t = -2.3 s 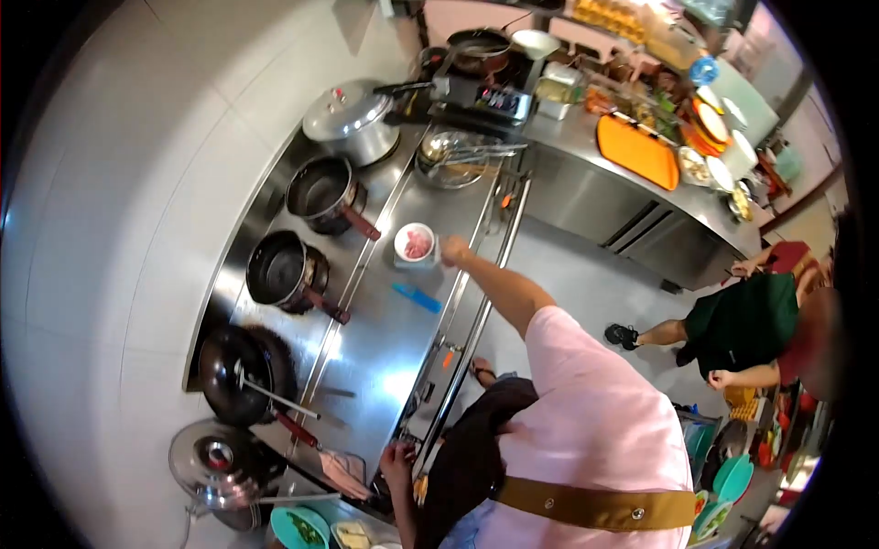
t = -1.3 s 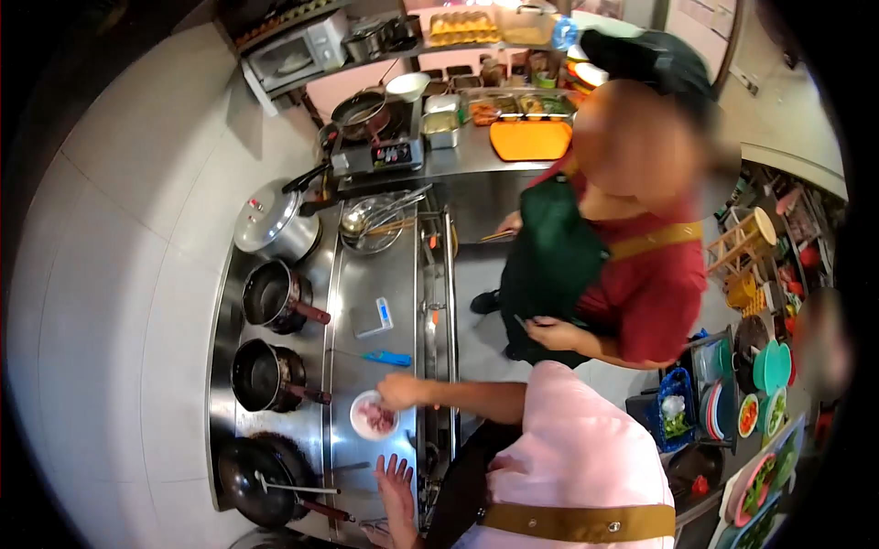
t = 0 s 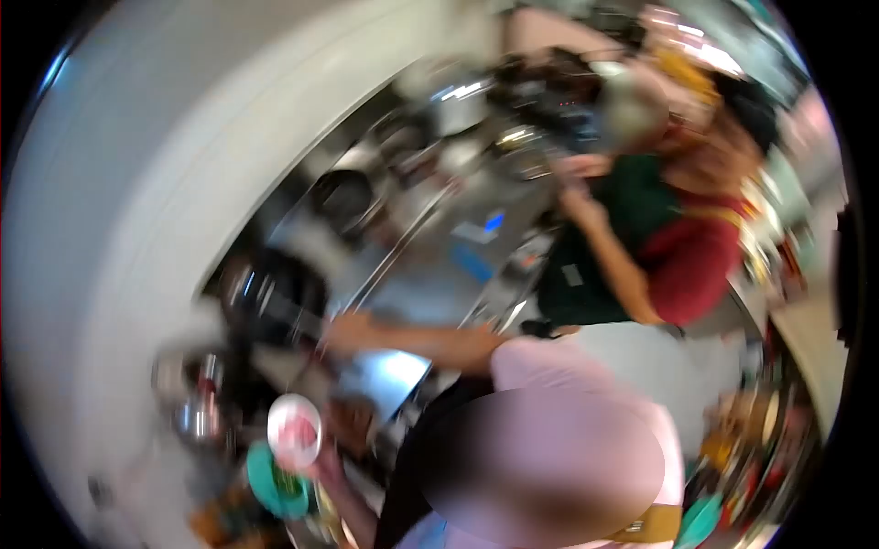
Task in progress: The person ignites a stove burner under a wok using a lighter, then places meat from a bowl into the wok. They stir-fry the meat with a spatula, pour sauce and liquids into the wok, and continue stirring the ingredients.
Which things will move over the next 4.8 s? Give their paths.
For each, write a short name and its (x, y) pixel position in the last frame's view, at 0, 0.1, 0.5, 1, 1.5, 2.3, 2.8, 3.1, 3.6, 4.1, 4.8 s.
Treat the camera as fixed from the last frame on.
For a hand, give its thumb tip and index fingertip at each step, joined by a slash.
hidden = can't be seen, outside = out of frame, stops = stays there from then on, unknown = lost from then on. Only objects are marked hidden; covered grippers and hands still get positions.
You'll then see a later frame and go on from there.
small white bowl: (294, 431) (280, 423) (241, 359) (236, 300) (221, 381) (353, 408) (389, 359) (384, 349) stops
meat slices: (298, 436) (276, 426) (240, 359) (275, 305) (249, 308) (255, 325) (243, 320) (242, 316) (252, 337) (246, 344) (249, 356)
long metal spatula: (286, 312) (294, 320) (292, 311) (310, 309) (288, 305) (294, 314) (292, 305) (284, 302) (294, 314) (292, 312) (291, 321)
left hand: (278, 453)/(285, 420) (260, 449)/(263, 420) (227, 359)/(236, 354) (250, 298)/(218, 299) (203, 402)/(208, 378) (331, 419)/(339, 403) (366, 365)/(373, 358) (371, 363)/(373, 357) (360, 435)/(365, 428) (365, 450)/(367, 441) (361, 453)/(362, 443)
right hand: (335, 347)/(341, 338) (330, 347)/(333, 328) (324, 332)/(327, 327) (328, 320)/(335, 328) (323, 322)/(325, 319) (332, 326)/(332, 322) (328, 321)/(330, 317) (316, 320)/(318, 317) (326, 321)/(325, 316) (332, 319)/(328, 314) (317, 327)/(310, 318)

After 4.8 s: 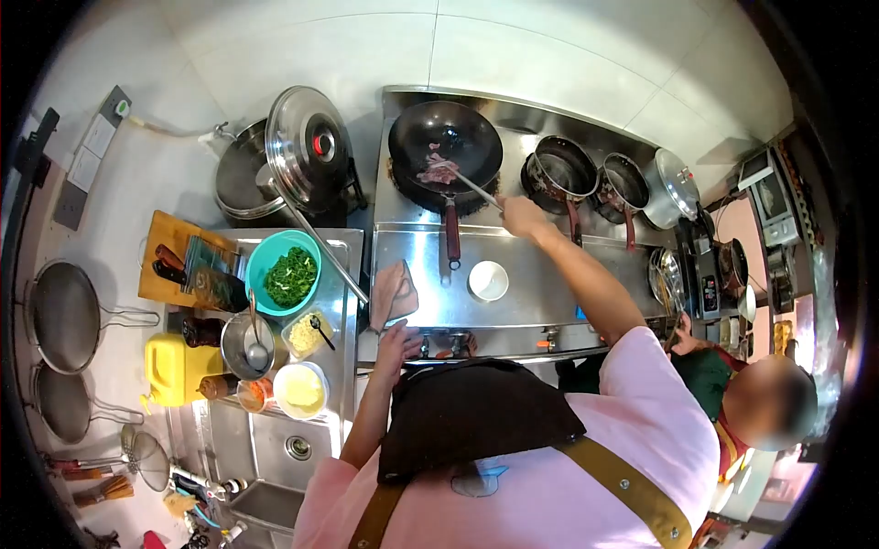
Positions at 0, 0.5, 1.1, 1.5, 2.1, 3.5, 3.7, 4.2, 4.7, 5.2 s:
meat slices: (438, 169) (449, 160) (447, 156) (443, 150) (445, 153) (467, 134) (449, 132) (457, 149) (463, 149) (466, 160)
long metal spatula: (475, 188) (483, 175) (486, 176) (478, 176) (488, 162) (511, 170) (475, 166) (494, 167) (494, 179) (495, 190)
left hand: (406, 327)/(409, 321) (408, 326)/(409, 321) (413, 321)/(414, 315) (413, 319)/(414, 313) (418, 314)/(419, 310) (410, 321)/(411, 317) (413, 322)/(414, 317) (420, 321)/(423, 317) (423, 318)/(424, 313) (420, 327)/(421, 323)
right hand: (504, 214)/(502, 203) (505, 205)/(507, 199) (521, 202)/(520, 197) (510, 206)/(509, 200) (511, 198)/(509, 195) (539, 172)/(545, 175) (495, 193)/(496, 200) (529, 194)/(526, 184) (523, 206)/(521, 201) (530, 220)/(526, 214)

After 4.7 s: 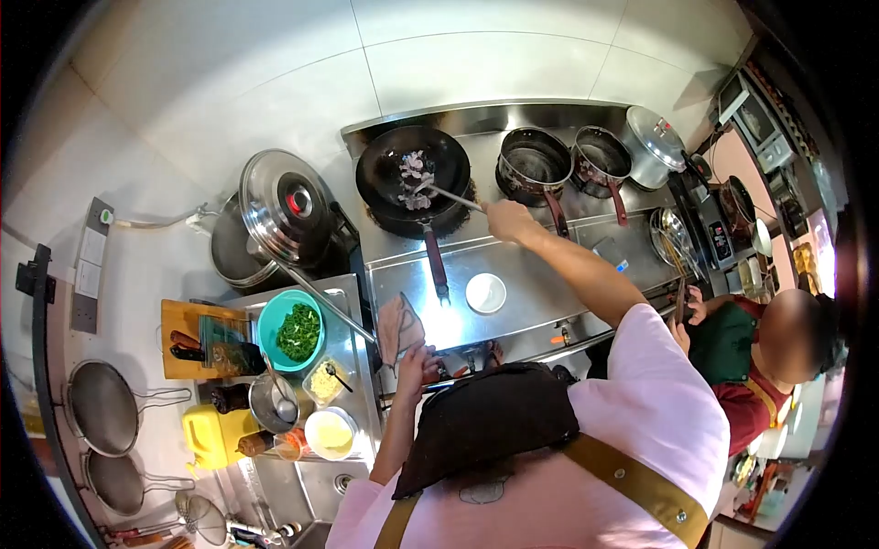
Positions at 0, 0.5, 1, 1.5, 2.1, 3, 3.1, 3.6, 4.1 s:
meat slices: (415, 180) (419, 190) (416, 185) (413, 181) (413, 188) (410, 188) (410, 189) (409, 189) (406, 196)
right hand: (492, 216)/(489, 211) (501, 229)/(497, 223) (494, 221)/(491, 214) (480, 217)/(481, 209) (505, 227)/(501, 222) (498, 232)/(487, 219) (497, 235)/(486, 221) (481, 223)/(477, 212) (483, 227)/(483, 223)

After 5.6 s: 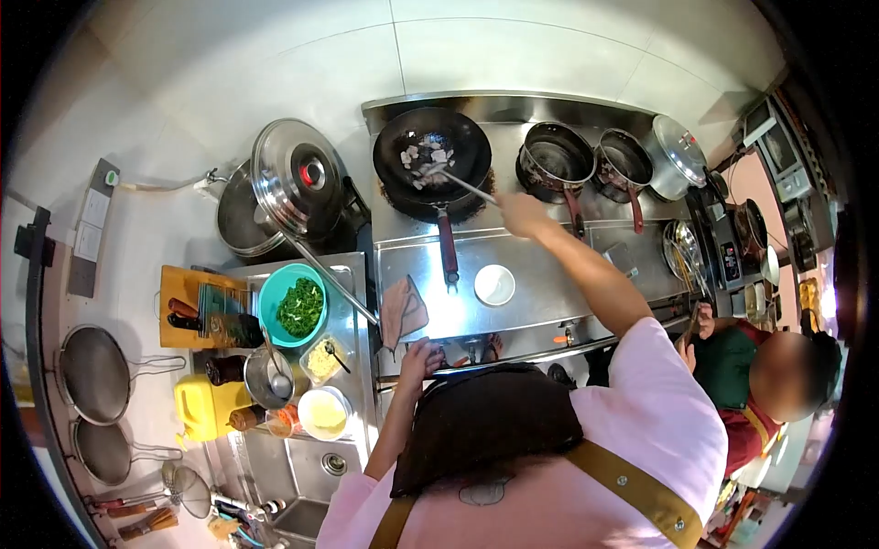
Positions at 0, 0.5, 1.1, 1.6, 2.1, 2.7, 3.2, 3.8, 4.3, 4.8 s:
long metal spatula: (468, 187) (463, 172) (471, 177) (470, 176) (467, 192) (467, 178) (465, 187) (455, 174) (460, 180) (465, 192)
left hand: (428, 343)/(430, 338) (428, 343)/(431, 339) (429, 342)/(431, 337) (432, 349)/(432, 343) (425, 342)/(426, 339) (425, 344)/(427, 340) (419, 346)/(420, 341) (420, 345)/(421, 337) (371, 356)/(370, 358) (252, 417)/(246, 433)
right hand: (507, 211)/(502, 204) (491, 205)/(487, 197) (507, 201)/(503, 197) (505, 213)/(499, 199) (498, 225)/(496, 217) (499, 213)/(493, 210) (501, 219)/(494, 208) (485, 199)/(485, 193) (503, 203)/(500, 196) (517, 216)/(516, 208)

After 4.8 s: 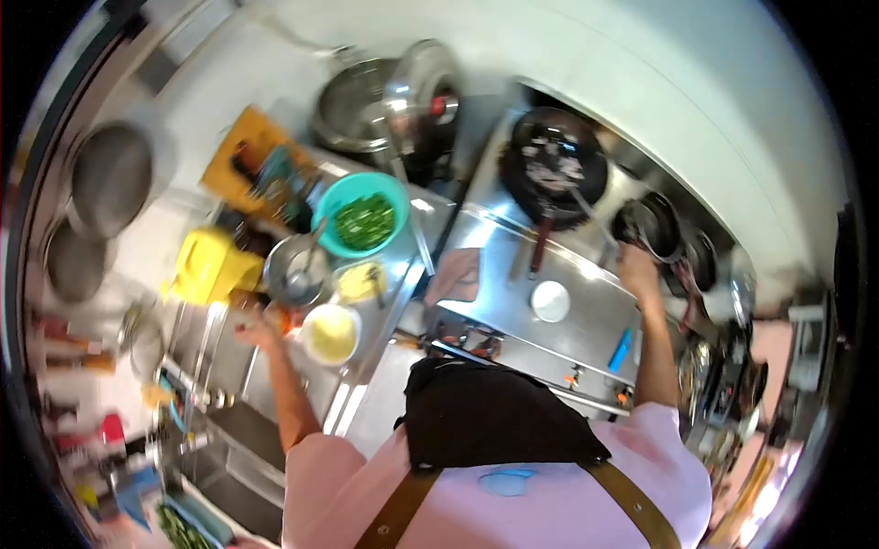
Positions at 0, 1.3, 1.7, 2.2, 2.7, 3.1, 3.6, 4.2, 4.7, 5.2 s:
meat slices: (555, 163) (568, 171) (576, 177) (576, 177) (569, 172) (564, 157) (544, 145) (544, 165) (556, 172) (554, 151)
long metal spatula: (589, 211) (603, 210) (633, 224) (646, 238) (627, 230) (633, 207) (600, 170) (587, 195) (617, 217) (627, 206)
brown sauce squeeze bottle: (247, 303) (422, 168) (529, 178) (520, 167) (534, 181) (441, 189) (235, 294) (234, 298) (250, 292) (250, 292)
left hand: (257, 303)/(241, 315) (452, 188)/(423, 164) (533, 198)/(523, 172) (521, 183)/(515, 164) (546, 200)/(525, 169) (466, 207)/(424, 179) (246, 283)/(207, 287) (238, 284)/(214, 289) (245, 307)/(223, 316) (435, 259)/(418, 244)
right hand: (621, 259)/(621, 251) (610, 253)/(609, 245) (633, 270)/(632, 264) (645, 283)/(647, 273) (648, 269)/(644, 267) (642, 230)/(639, 236) (610, 189)/(611, 196) (615, 233)/(612, 226) (653, 259)/(643, 239) (646, 223)/(648, 225)

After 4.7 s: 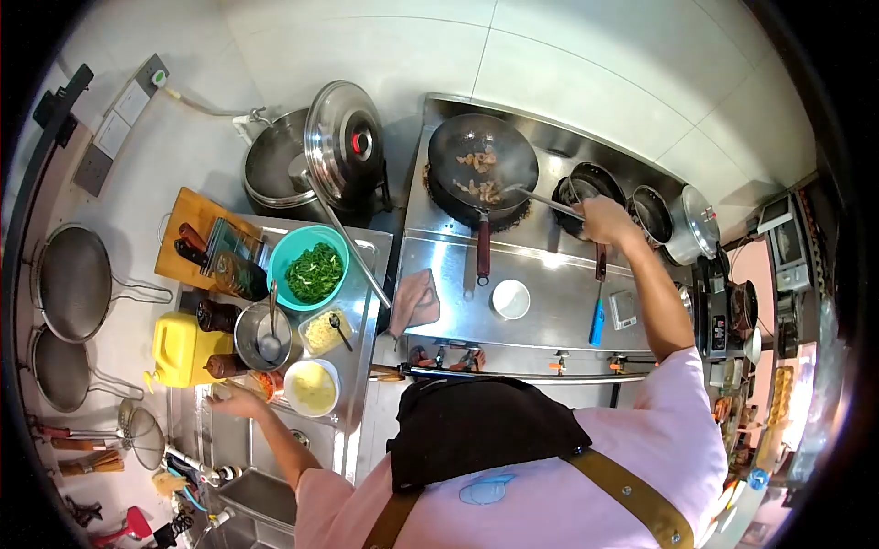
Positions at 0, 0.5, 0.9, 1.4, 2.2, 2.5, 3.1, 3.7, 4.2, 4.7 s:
meat slices: (479, 176) (473, 157) (465, 147) (476, 170) (475, 168) (484, 171) (501, 167) (500, 160) (498, 174) (483, 174)
long metal spatula: (545, 200) (553, 187) (508, 160) (519, 202) (535, 198) (525, 202) (532, 203) (541, 204) (564, 196) (509, 174)
long steel ladle: (342, 233) (338, 225) (338, 220) (310, 198) (260, 195) (279, 178) (470, 195) (473, 176) (303, 175) (333, 207)
left hand: (224, 381)/(207, 394) (386, 291)/(367, 281) (383, 279)/(357, 267) (335, 208)/(338, 214) (256, 239)/(267, 233) (260, 264)/(291, 243) (458, 264)/(463, 255) (467, 268)/(459, 245) (355, 228)/(331, 218) (374, 246)/(351, 240)
right hand: (592, 229)/(577, 213) (576, 197)/(578, 198) (531, 187)/(525, 184) (549, 241)/(544, 227) (565, 246)/(562, 230) (545, 231)/(548, 238) (544, 228)/(545, 233) (556, 226)/(558, 231) (566, 204)/(574, 202) (536, 195)/(528, 188)

